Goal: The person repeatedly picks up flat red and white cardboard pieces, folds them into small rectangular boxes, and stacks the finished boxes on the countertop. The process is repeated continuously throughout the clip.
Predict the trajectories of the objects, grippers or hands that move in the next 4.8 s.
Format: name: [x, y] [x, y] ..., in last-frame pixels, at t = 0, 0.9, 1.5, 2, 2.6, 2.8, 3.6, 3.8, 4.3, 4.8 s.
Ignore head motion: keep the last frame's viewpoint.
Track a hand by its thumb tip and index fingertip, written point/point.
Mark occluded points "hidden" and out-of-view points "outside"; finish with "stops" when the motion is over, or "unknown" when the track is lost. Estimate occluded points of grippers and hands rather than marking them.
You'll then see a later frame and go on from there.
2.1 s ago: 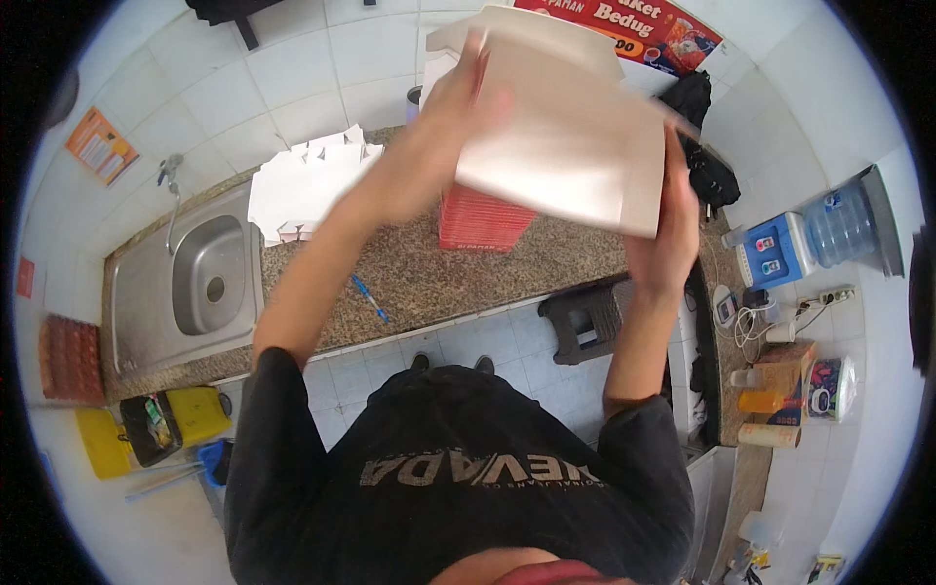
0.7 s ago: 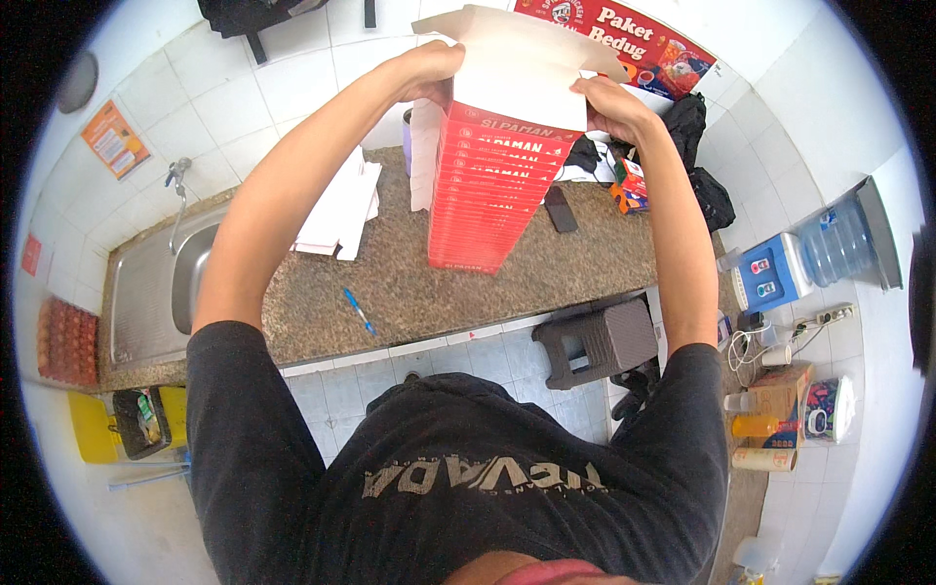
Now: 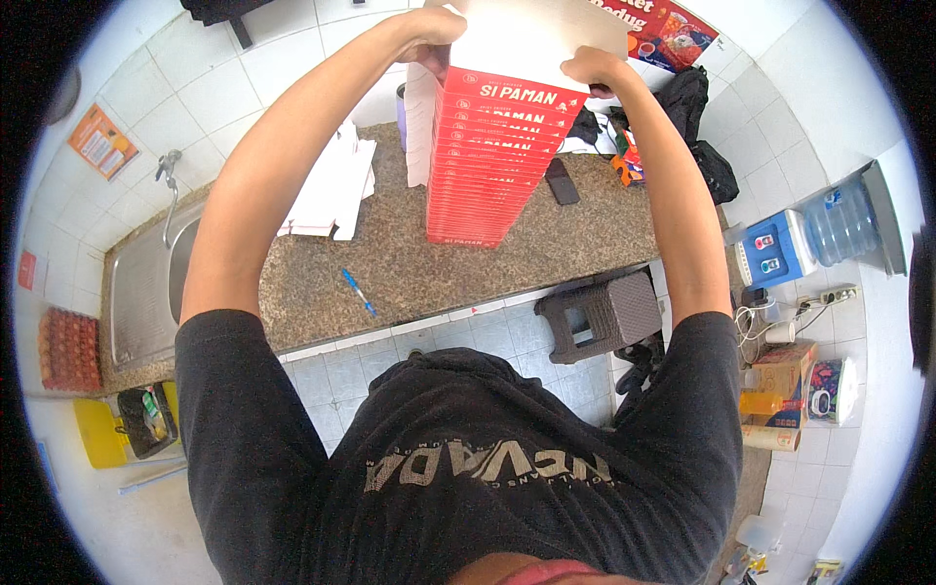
red and white cardboard box: [518, 53] [515, 58] [487, 65] [508, 86] stops
red and white cardboard box: [329, 187] [329, 187] [329, 187] [329, 187] [316, 185] [320, 185] [366, 354] [410, 379] [454, 374] [491, 390]
left hand: [481, 28]/[467, 41] [458, 41]/[448, 63] [413, 72]/[399, 67] [402, 90]/[418, 128] [350, 270]/[366, 277] [334, 239]/[329, 235] [366, 378]/[358, 364] [393, 385]/[401, 390] [449, 410]/[453, 406] [462, 383]/[461, 362]
right hand: [567, 69]/[576, 82] [567, 80]/[571, 100] [540, 75]/[545, 97] [468, 92]/[482, 78] [336, 233]/[341, 219] [340, 215]/[348, 212] [411, 350]/[387, 332] [446, 344]/[439, 347] [484, 369]/[485, 356] [501, 384]/[484, 374]

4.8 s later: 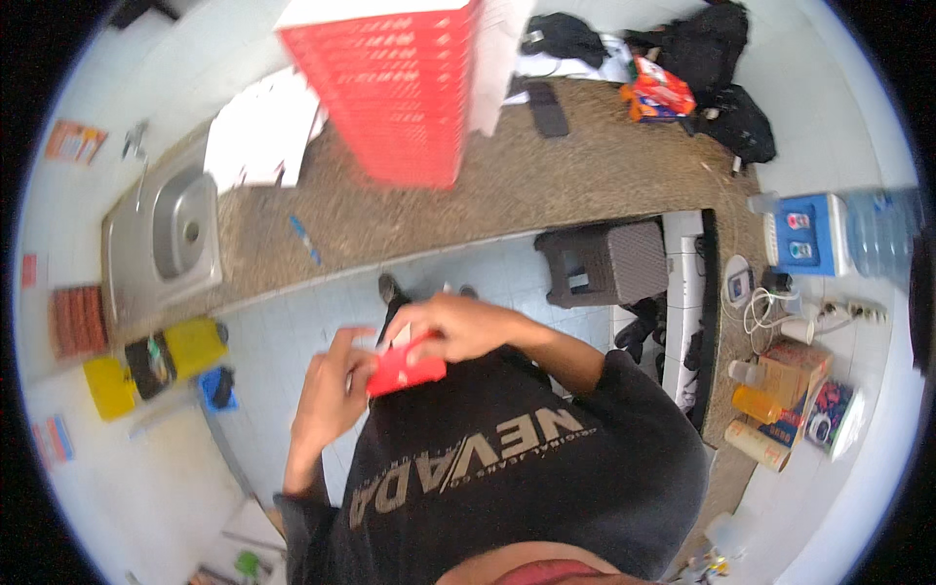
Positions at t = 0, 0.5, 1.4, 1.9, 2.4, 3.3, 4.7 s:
red and white cardboard box: [404, 366] [382, 311] [405, 296] [378, 296] [414, 269] [433, 349] [426, 313]
left hand: [368, 358]/[366, 335] [337, 305]/[325, 285] [395, 327]/[381, 300] [343, 348]/[346, 325] [323, 325]/[357, 292] [414, 362]/[419, 355] [352, 353]/[363, 329]
right hand: [414, 361]/[400, 347] [420, 317]/[416, 306] [423, 325]/[418, 317] [418, 318]/[416, 294] [492, 235]/[451, 200] [468, 348]/[468, 360] [442, 320]/[459, 322]

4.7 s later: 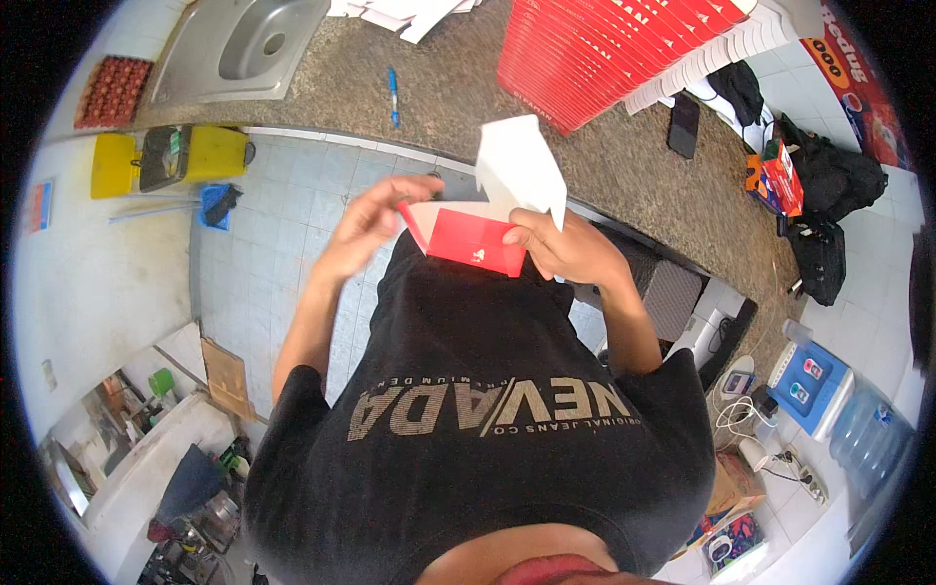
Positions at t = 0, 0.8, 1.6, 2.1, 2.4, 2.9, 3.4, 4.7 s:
red and white cardboard box: [487, 222] [495, 237] [505, 223] [495, 199] [484, 169] outside hidden outside
left hand: [406, 219]/[425, 201] [476, 260]/[474, 251] [461, 226]/[467, 197] [386, 228]/[429, 146] [446, 234]/[380, 141] unknown
right hand: [506, 237]/[517, 249] [503, 272]/[526, 261] [495, 256]/[520, 251] [549, 244]/[533, 225] [521, 279]/[563, 163] unknown

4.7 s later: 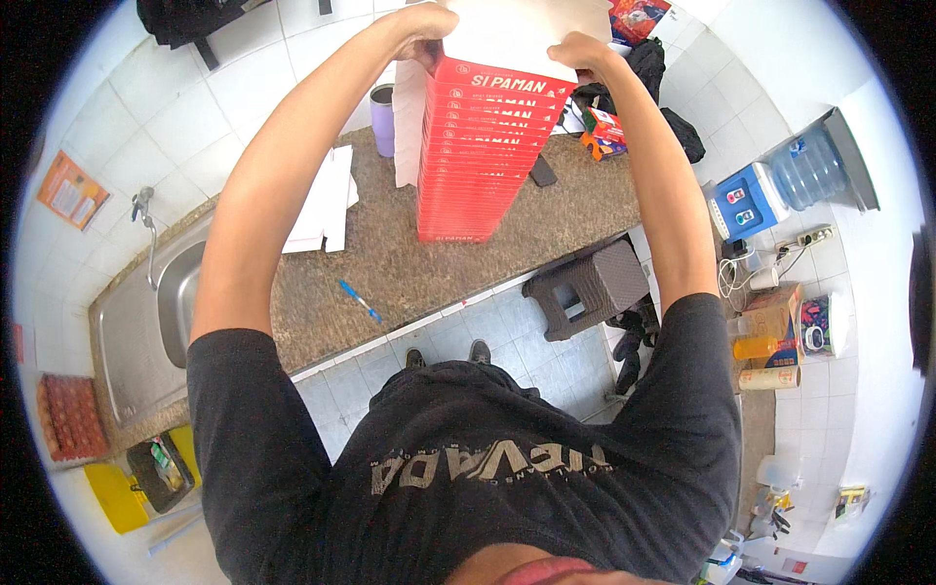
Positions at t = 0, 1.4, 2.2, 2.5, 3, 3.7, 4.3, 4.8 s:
red and white cardboard box: [509, 44] [497, 54] [532, 48] stops
red and white cardboard box: [322, 202] [322, 202] [280, 202] [282, 203] [235, 208] [367, 375] [503, 319] [492, 293]
left hand: [464, 24]/[453, 35] [424, 41]/[412, 52] [343, 305]/[353, 308] [335, 264]/[335, 264] [306, 249]/[286, 228] [375, 357]/[376, 357] [482, 340]/[474, 308] [492, 318]/[478, 308]
right hand: [547, 53]/[554, 62] [541, 44]/[552, 64] [311, 236]/[321, 221] [321, 227]/[326, 221] [311, 197]/[302, 193] [415, 325]/[410, 322] [517, 313]/[517, 307] [501, 293]/[496, 293]

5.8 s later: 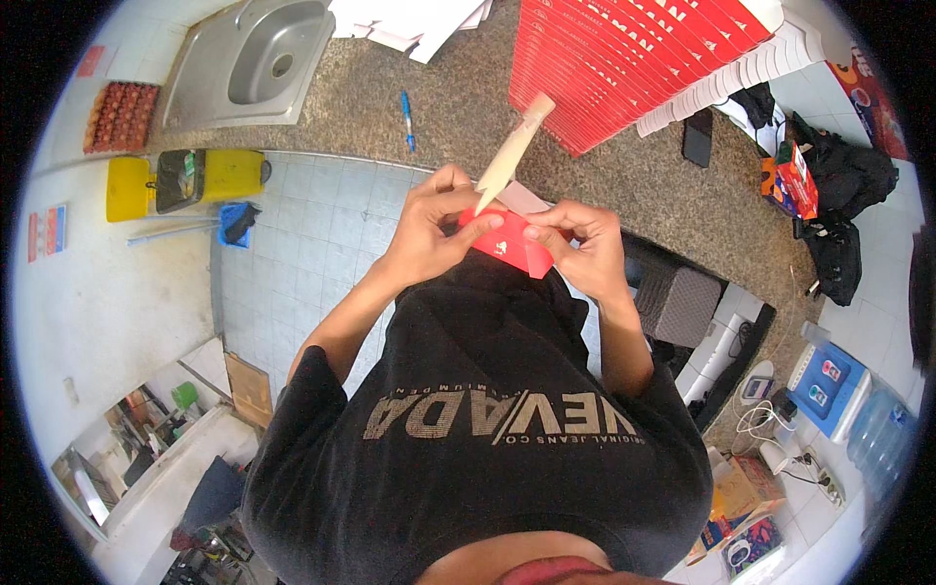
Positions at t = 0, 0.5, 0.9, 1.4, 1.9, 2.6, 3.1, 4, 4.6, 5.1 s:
red and white cardboard box: [506, 216] [476, 183] [444, 178] [395, 172] [438, 144] [431, 280] [439, 258] [451, 253] [462, 235] [472, 249]
left hand: [496, 223]/[498, 209] [438, 204]/[415, 187] [457, 257]/[392, 180] [343, 241]/[364, 207] [346, 197]/[401, 172] [426, 285]/[434, 279] [425, 257]/[440, 255] [429, 270]/[431, 226] [342, 209]/[355, 160] [458, 299]/[449, 286]
right hand: [529, 230]/[526, 227] [497, 226]/[492, 226] [452, 219]/[449, 215] [456, 242]/[465, 220] [522, 137]/[491, 128] [461, 297]/[465, 299] [461, 274]/[454, 263] [466, 274]/[471, 272] [482, 253]/[498, 263] [485, 266]/[502, 260]

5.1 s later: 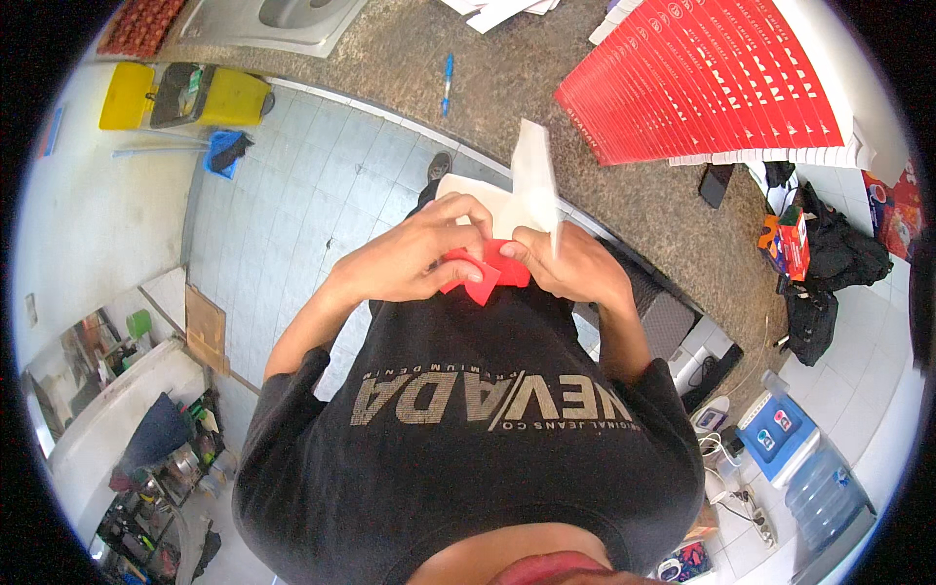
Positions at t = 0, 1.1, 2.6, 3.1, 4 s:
red and white cardboard box: [497, 231] [522, 208] [834, 53] hidden [824, 50]
left hand: [476, 279]/[469, 264] [471, 207]/[483, 182] unknown

